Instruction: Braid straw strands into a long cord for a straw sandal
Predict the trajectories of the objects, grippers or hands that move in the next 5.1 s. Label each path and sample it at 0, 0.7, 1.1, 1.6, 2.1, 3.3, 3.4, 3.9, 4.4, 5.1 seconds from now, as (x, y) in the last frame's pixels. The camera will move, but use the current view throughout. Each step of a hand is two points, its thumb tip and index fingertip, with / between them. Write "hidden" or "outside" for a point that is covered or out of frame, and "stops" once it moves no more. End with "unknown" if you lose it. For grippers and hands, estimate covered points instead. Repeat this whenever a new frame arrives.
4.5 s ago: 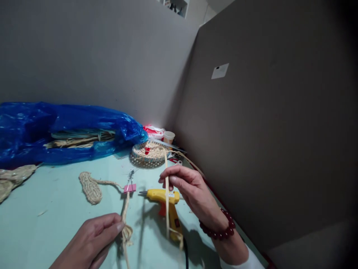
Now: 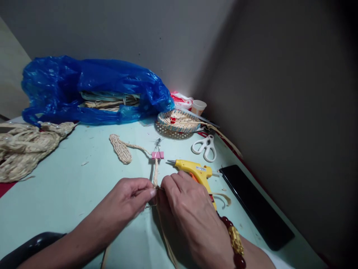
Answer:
left hand: (159, 192)/(147, 205) (154, 196)/(152, 212) unknown
right hand: (166, 195)/(165, 202) (165, 201)/(157, 203) (151, 218)/(143, 212) (133, 222)/(130, 200) (166, 193)/(164, 194) (158, 195)/(157, 209) (157, 196)/(158, 208) (156, 195)/(161, 206) (157, 198)/(156, 213) (152, 202)/(159, 206)

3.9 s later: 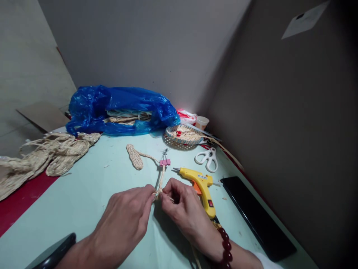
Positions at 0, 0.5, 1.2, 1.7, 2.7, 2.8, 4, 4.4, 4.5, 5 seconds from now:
left hand: (151, 195)/(155, 205) (158, 207)/(160, 220) (160, 206)/(161, 218) (165, 195)/(162, 209) (163, 204)/(155, 214) (163, 203)/(155, 213) unknown
right hand: (163, 194)/(167, 202) (163, 196)/(162, 209) (160, 196)/(165, 202) (165, 195)/(165, 201) (170, 217)/(165, 219) (168, 215)/(163, 217) (163, 200)/(163, 193) (154, 208)/(157, 204) (154, 208)/(158, 203) (164, 199)/(162, 210)

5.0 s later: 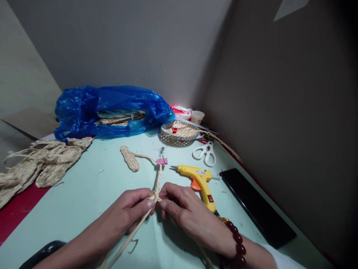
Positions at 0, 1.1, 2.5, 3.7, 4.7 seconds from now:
left hand: (158, 201)/(155, 213) (150, 211)/(151, 225) unknown
right hand: (162, 201)/(161, 212) (159, 201)/(160, 207) (156, 198)/(164, 201) (163, 211)/(167, 219) (161, 200)/(159, 199)

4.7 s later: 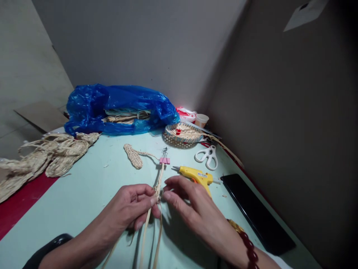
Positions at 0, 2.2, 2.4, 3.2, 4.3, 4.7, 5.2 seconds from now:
right hand: (164, 197)/(161, 196) (156, 205)/(158, 212) (159, 202)/(160, 208) (162, 205)/(161, 218) (159, 231)/(152, 222) (163, 216)/(163, 207) (161, 203)/(156, 215)

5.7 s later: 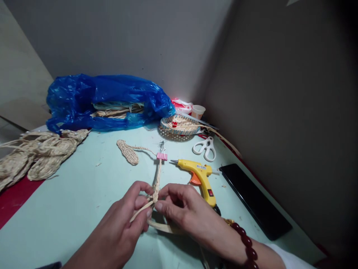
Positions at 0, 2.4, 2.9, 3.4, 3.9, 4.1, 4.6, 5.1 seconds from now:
right hand: (157, 204)/(156, 210) (157, 206)/(162, 207) (167, 213)/(165, 217) (156, 233)/(156, 243) (160, 205)/(164, 217) (156, 203)/(157, 211) (159, 199)/(160, 210) (165, 201)/(163, 205)

